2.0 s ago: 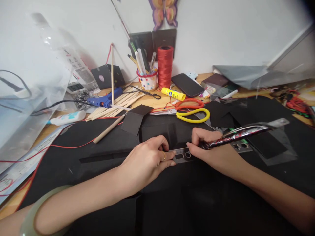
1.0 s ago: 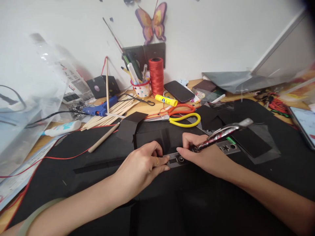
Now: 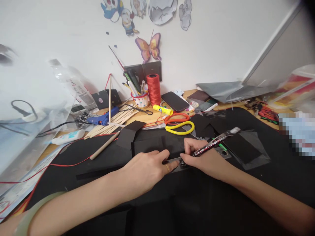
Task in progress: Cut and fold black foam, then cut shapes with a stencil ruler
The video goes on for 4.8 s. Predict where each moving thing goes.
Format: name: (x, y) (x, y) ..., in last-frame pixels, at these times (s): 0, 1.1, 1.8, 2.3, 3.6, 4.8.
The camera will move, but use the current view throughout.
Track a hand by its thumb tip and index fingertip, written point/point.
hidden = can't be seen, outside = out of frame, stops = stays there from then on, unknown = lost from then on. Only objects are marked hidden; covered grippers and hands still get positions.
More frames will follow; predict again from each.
clear stencil ruler: (183, 163) (185, 164) (181, 164) (183, 165) (188, 162) (175, 182)
patterned pen-style craft knife: (214, 143) (219, 146) (214, 143) (196, 138) (232, 192) (223, 188)
left hand: (162, 169)/(179, 162) (176, 173)/(177, 167) (173, 171)/(178, 168) (173, 172)/(175, 170) (171, 169)/(185, 156) (165, 193)/(168, 188)
right hand: (183, 156)/(192, 157) (190, 157)/(198, 157) (185, 158)/(194, 158) (179, 153)/(187, 155) (205, 165)/(195, 158) (209, 180)/(197, 173)

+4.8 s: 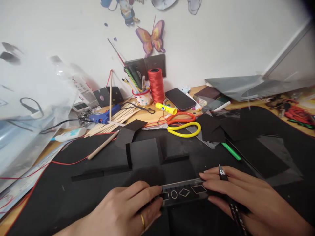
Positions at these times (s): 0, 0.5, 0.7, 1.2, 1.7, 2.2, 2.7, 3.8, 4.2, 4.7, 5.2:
clear stencil ruler: (173, 194) (169, 191) (169, 192) (164, 188) (164, 187) (162, 187) (145, 189) (143, 192) (147, 191) stops
patterned pen-style craft knife: (234, 208) (222, 202) (227, 202) (244, 216) (245, 220) (245, 225) (214, 206) (220, 205) (221, 204) (225, 205) (234, 230)
left hand: (160, 208)/(165, 201) (162, 205)/(166, 190) (159, 207)/(170, 191) (149, 209)/(156, 196) (150, 215)/(164, 202) (148, 214)/(162, 202) (157, 216)/(165, 199) (153, 214)/(169, 201) (153, 219)/(168, 199) (151, 215)/(169, 197) (151, 216)/(170, 199)
right hand: (216, 194)/(201, 185) (207, 192)/(196, 179) (207, 190)/(199, 177) (220, 201)/(208, 197) (223, 201)/(212, 200) (224, 201)/(212, 202) (210, 218)/(200, 214) (214, 213)/(203, 215) (215, 209)/(205, 212) (217, 213)/(206, 213) (218, 211)/(210, 219)

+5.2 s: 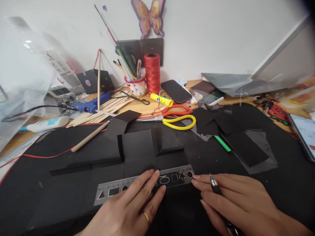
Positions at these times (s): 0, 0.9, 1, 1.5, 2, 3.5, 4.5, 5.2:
patterned pen-style craft knife: (224, 213) (226, 213) (226, 214) (236, 205) (225, 174) (199, 161) (222, 138) (227, 170)
left hand: (146, 207)/(164, 190) (150, 199)/(167, 188) (150, 200)/(169, 188) (149, 201)/(167, 188) (150, 204)/(166, 186) (153, 204)/(166, 185) (148, 200)/(165, 186) (145, 201)/(166, 187)
right hand: (210, 198)/(203, 205) (210, 195)/(201, 198) (210, 195)/(202, 200) (213, 185)/(201, 183) (173, 171)/(180, 175) (171, 172)/(171, 179) (178, 148)/(190, 154) (183, 172)/(193, 174)

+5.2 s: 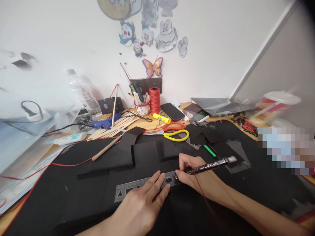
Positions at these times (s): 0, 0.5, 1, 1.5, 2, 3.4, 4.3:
patterned pen-style craft knife: (209, 167) (212, 171) (202, 160) (202, 162) (202, 160) (218, 167) (216, 164)
right hand: (181, 172)/(187, 172) (181, 175)/(187, 176) (182, 173)/(186, 172) (179, 170)/(184, 172) (178, 170)/(185, 171) (185, 168)/(193, 172) (187, 170)/(194, 172)

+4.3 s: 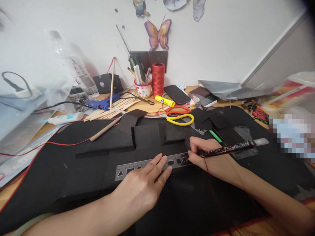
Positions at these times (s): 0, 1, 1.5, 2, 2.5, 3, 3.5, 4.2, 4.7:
patterned pen-style craft knife: (226, 149) (222, 144) (222, 144) (222, 144) (224, 146) (224, 145) (225, 146) (226, 147) (242, 134)
right hand: (191, 154)/(200, 156) (189, 154)/(199, 156) (185, 153)/(196, 155) (186, 151)/(196, 154) (187, 154)/(197, 156) (188, 154)/(197, 156) (191, 155)/(200, 156) (187, 151)/(197, 154) (200, 132)/(210, 141)

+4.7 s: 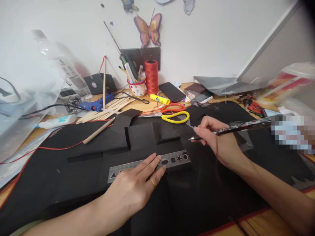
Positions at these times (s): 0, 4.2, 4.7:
clear stencil ruler: (149, 165) (139, 211) (144, 212)
left hand: (150, 177)/(165, 167) outside/(140, 219) outside/(140, 221)

